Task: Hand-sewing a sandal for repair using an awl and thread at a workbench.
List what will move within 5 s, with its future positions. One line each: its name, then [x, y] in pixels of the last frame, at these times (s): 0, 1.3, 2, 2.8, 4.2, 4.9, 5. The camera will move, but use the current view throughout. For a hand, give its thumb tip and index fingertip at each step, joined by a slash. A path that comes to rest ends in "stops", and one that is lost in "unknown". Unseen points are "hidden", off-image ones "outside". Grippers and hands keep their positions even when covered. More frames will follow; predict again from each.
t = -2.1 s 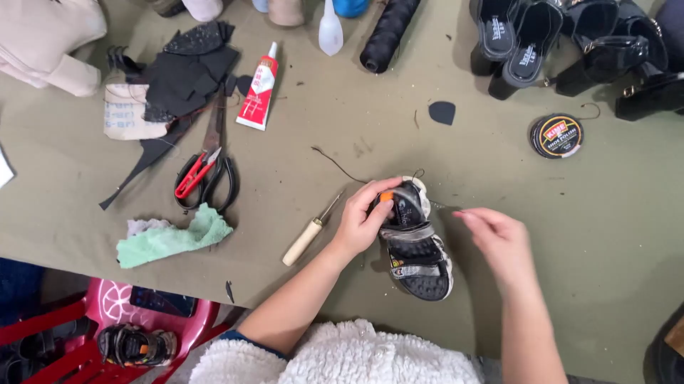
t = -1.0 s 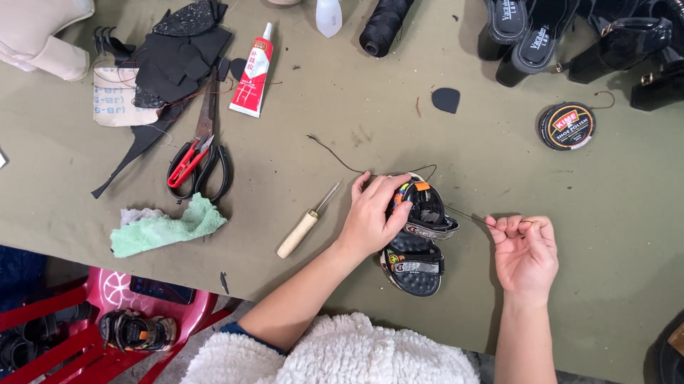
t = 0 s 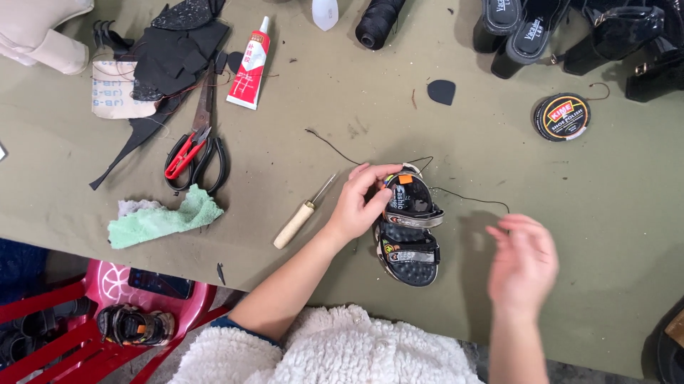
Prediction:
wooden-handled awl: [298, 220] [298, 220] [312, 182] [409, 172] [424, 167] [436, 164] [440, 162]
left hand: [386, 190]/[399, 171] [352, 191]/[352, 149] [296, 197]/[288, 185] [423, 188]/[420, 170] [431, 182]/[431, 163] [426, 181]/[427, 176] [432, 182]/[431, 177]
right hand: [514, 230]/[510, 230] [415, 225]/[447, 187] [396, 233]/[453, 199] [396, 234]/[447, 197] [415, 232]/[457, 196] [401, 167]/[391, 163] [405, 163]/[393, 165]

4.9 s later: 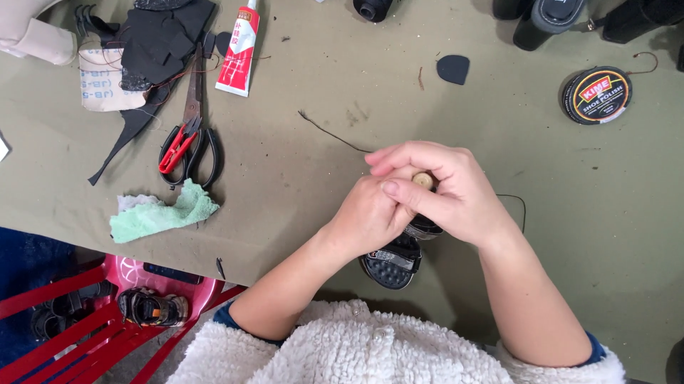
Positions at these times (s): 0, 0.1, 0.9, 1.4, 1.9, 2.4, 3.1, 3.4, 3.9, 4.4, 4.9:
black child's sandal with camouflage sole: [395, 251] [396, 251] [394, 253] [392, 251] [390, 252] [388, 250] [394, 248] [395, 255] [390, 261] [386, 264] [376, 244]
wooden-handled awl: [422, 182] [427, 180] hidden hidden hidden hidden hidden hidden hidden hidden [372, 186]
left hand: [419, 190]/[422, 183] [425, 193]/[427, 184] [423, 196]/[409, 202] [421, 198]/[406, 201] [421, 195]/[408, 199] [421, 195]/[409, 200] [423, 188]/[417, 199] [423, 193]/[414, 203] [431, 200]/[418, 200] [434, 206]/[422, 204] [395, 194]/[397, 173]
right hand: [386, 181]/[375, 175] [390, 177]/[379, 176] [396, 177]/[381, 188] [389, 175]/[377, 189] [393, 176]/[379, 189] [391, 175]/[377, 188] [404, 172]/[388, 185] [403, 176]/[390, 190] [402, 184]/[389, 192] [399, 193]/[387, 198] [497, 194]/[477, 196]

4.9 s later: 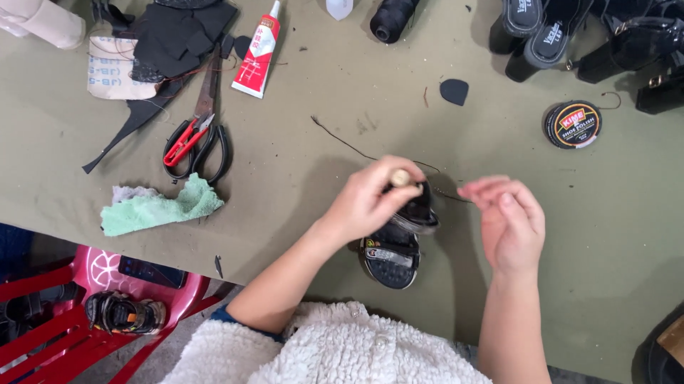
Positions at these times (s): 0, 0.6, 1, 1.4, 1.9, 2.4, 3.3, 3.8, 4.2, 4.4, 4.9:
black child's sandal with camouflage sole: [398, 235] [373, 218] [358, 234] [383, 252] [383, 254] [383, 254] [381, 253] [378, 254] [380, 253] stops
wooden-handled awl: [401, 179] [315, 183] [308, 205] [331, 217] [329, 224] [328, 227] [328, 226] [328, 226] [331, 224] [334, 223] [339, 219]
left hand: [418, 190]/[421, 170] [303, 190]/[303, 177] [306, 213]/[311, 198] [340, 227]/[334, 209] [342, 237]/[342, 222] [338, 233]/[340, 227] [342, 235]/[337, 224] [341, 231]/[335, 222] [344, 230]/[337, 219] [340, 225]/[345, 223] [351, 225]/[347, 212]
right hand: [503, 196]/[483, 198] [399, 228]/[398, 198] [373, 227]/[382, 195] [393, 241]/[411, 189] [382, 264]/[396, 202] [380, 256]/[394, 195] [382, 246]/[394, 190] [377, 241]/[391, 189] [382, 236]/[394, 187] [385, 233]/[394, 187] [395, 226]/[405, 185]

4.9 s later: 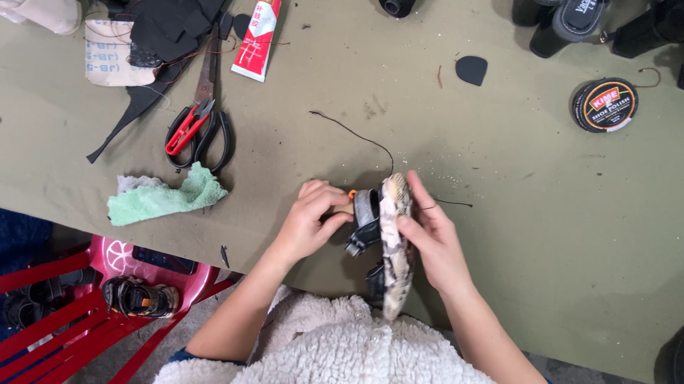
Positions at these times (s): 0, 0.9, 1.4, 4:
left hand: [353, 217]/[349, 203] [331, 346]/[357, 334] [342, 339]/[368, 323] [460, 260]/[450, 206]
right hand: [399, 219]/[411, 175] [457, 352]/[458, 337] [479, 338]/[489, 322] unknown

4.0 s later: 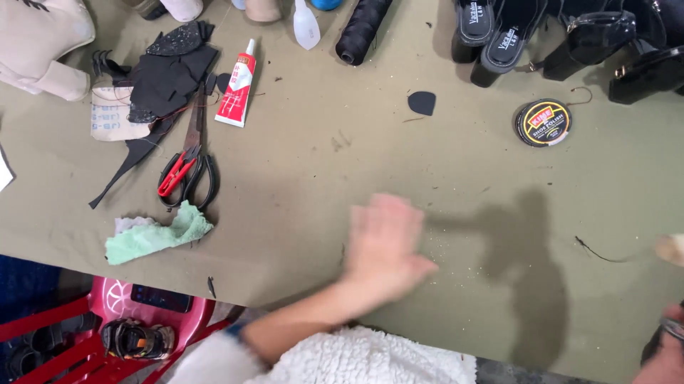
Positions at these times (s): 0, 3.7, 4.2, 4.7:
left hand: [427, 271]/[411, 221] outside [344, 226]/[337, 204] [338, 225]/[330, 211]

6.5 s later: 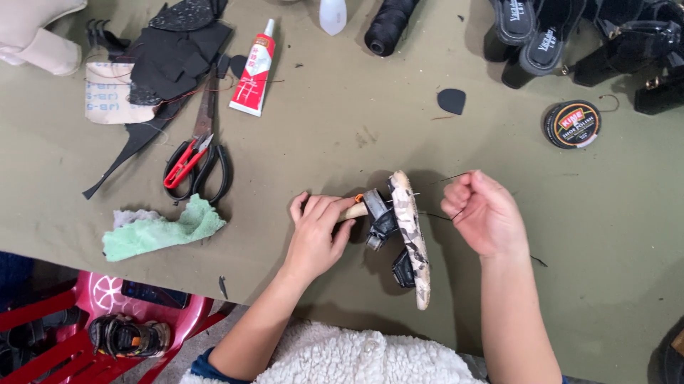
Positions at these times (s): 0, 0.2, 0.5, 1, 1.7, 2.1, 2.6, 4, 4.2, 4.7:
black child's sandal with camouflage sole: [404, 237] [402, 237] [402, 237] [403, 239] [403, 239] [404, 239] [404, 238] [414, 232] [417, 239] [425, 244]
wooden-handled awl: [355, 211] [354, 211] [354, 211] [355, 211] [353, 212] [354, 210] [357, 209] [383, 259] [383, 266] [391, 275]
black sewing thread: [451, 177] [457, 170] [455, 180] [429, 189] [421, 191] [422, 192] [421, 196] [521, 253] stops
left hand: [352, 220]/[353, 202] [350, 220]/[352, 203] [351, 220]/[353, 202] [350, 223]/[352, 201] [348, 222]/[349, 204] [350, 218]/[351, 202] [349, 217]/[351, 204] [381, 276]/[379, 258] [378, 281]/[379, 260] [384, 283]/[396, 280]
right hand: [476, 174]/[465, 180] [487, 168]/[476, 168] [486, 169]/[477, 168] [430, 191]/[435, 183] [418, 200]/[420, 197] [419, 197]/[421, 194] [422, 208]/[424, 197] [429, 249]/[426, 216] [429, 254]/[431, 227] [441, 258]/[441, 232]

